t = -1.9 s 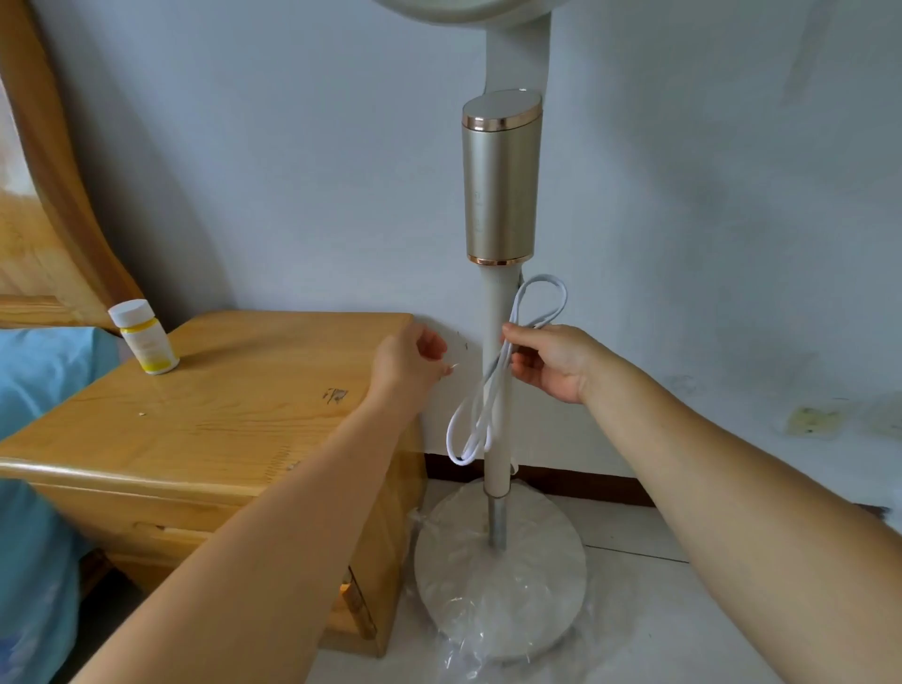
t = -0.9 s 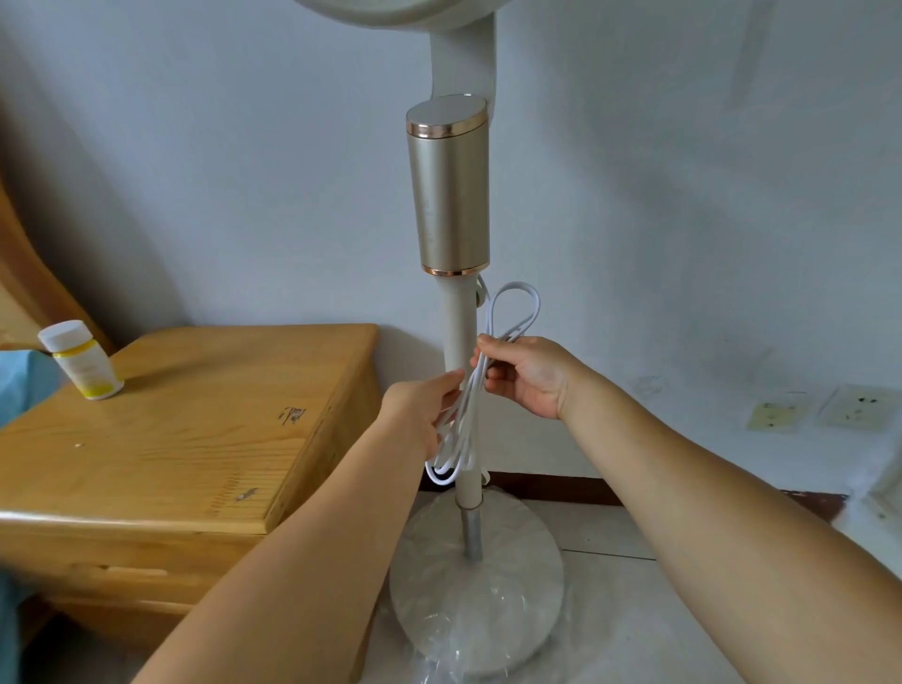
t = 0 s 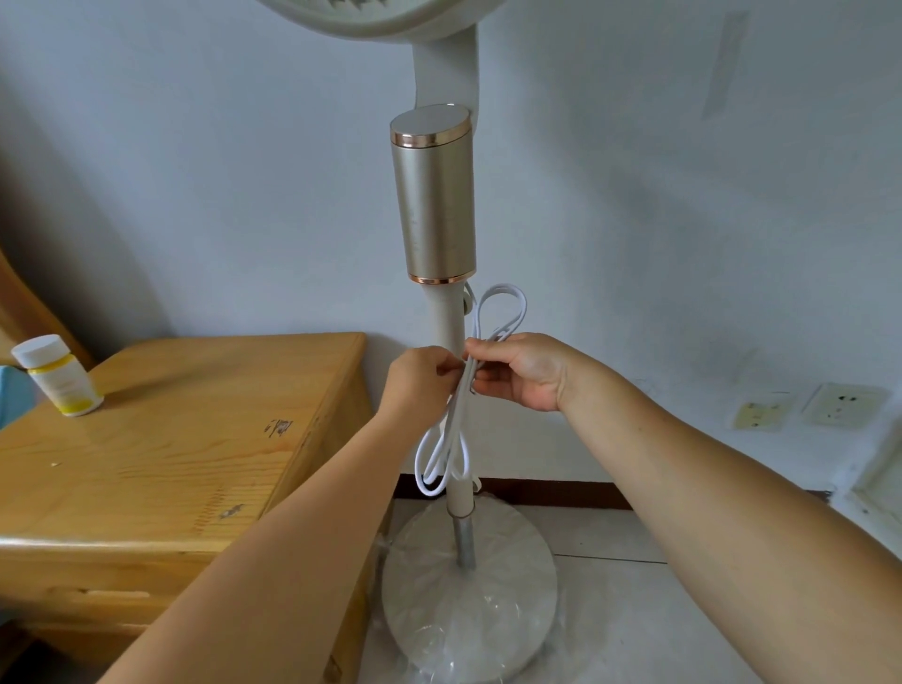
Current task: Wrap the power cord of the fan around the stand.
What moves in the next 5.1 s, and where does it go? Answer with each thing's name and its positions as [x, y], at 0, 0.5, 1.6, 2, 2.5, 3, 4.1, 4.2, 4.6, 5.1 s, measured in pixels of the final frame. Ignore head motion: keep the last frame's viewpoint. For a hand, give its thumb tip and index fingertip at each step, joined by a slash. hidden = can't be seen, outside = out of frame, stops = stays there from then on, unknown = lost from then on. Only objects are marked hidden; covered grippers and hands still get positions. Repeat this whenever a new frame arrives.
left hand: [460, 366]/[464, 373] [460, 364]/[467, 371] [481, 376]/[478, 372] [481, 374]/[478, 370] [478, 386]/[476, 374] [487, 374]/[486, 369] [480, 400]/[485, 386] [481, 400]/[487, 385] [483, 396]/[488, 380] [489, 396]/[489, 375]
right hand: [462, 344]/[464, 356] [467, 345]/[469, 354] [471, 345]/[476, 350] [473, 344]/[474, 353] [490, 377]/[488, 384] [494, 368]/[493, 370] [504, 370]/[491, 379] [510, 380]/[492, 378] [495, 376]/[498, 374] [495, 363]/[494, 375]

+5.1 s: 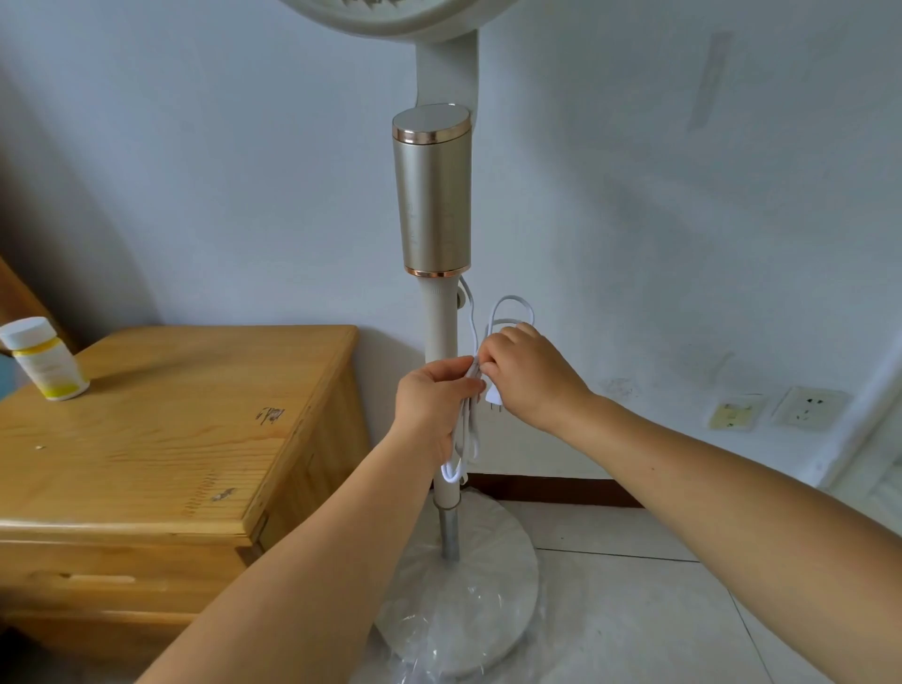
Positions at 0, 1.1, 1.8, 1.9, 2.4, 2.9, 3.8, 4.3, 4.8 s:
white power cord: [475, 375] [489, 377] [494, 379] [491, 377] [489, 377] [493, 375] [493, 376] [494, 380] [502, 384]
left hand: [481, 387]/[481, 367] [493, 386]/[490, 368] [495, 389]/[493, 367] [493, 388]/[490, 367] [493, 384]/[491, 367] [495, 385]/[495, 366] [494, 385]/[495, 366] [499, 393]/[492, 368] [474, 375]/[473, 364]
right hand: [487, 356]/[486, 367] [493, 379]/[501, 369] [499, 381]/[502, 387] [497, 372]/[497, 384] [504, 379]/[515, 369] [500, 375]/[494, 386] [503, 361]/[507, 376] [527, 355]/[519, 360] [504, 375]/[493, 359]

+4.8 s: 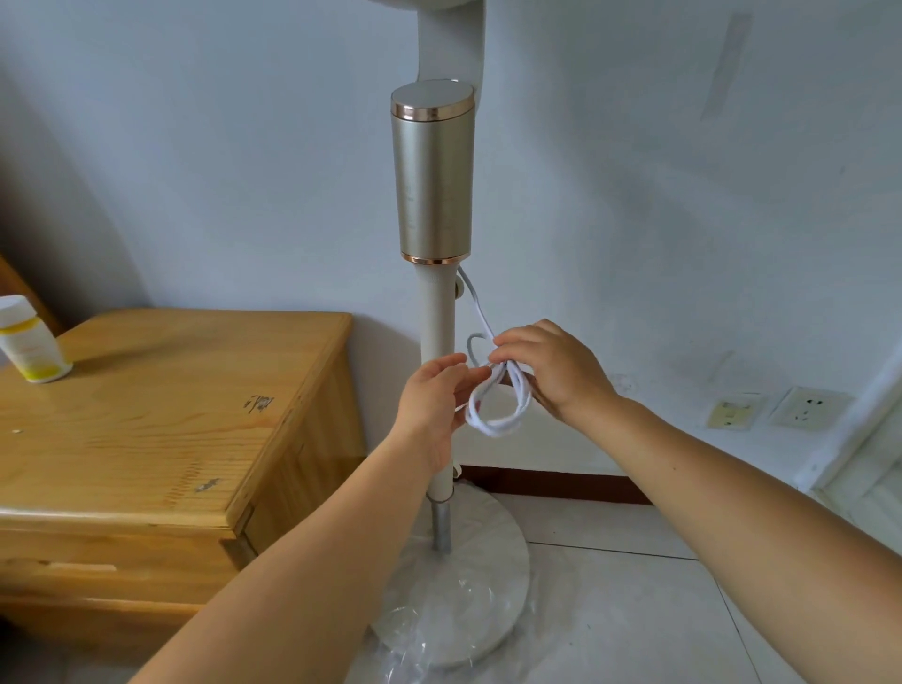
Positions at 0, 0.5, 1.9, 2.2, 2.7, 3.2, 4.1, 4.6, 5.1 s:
white power cord: [499, 378] [513, 373] [473, 335] [463, 346] [468, 361] [468, 365] [462, 308] stops
left hand: [470, 368]/[469, 356] [473, 366]/[483, 358] [420, 379]/[425, 366] [409, 375]/[412, 360] [417, 373]/[418, 354] [418, 358]/[405, 339] [371, 378]/[381, 332] [376, 383]/[380, 331] [370, 385]/[374, 334]
right hand: [501, 369]/[490, 351] [508, 350]/[500, 352] [469, 339]/[472, 334] [464, 353]/[461, 344] [480, 369]/[475, 349] [460, 348]/[488, 332] [423, 333]/[460, 328] [428, 322]/[452, 327] [427, 322]/[454, 326]

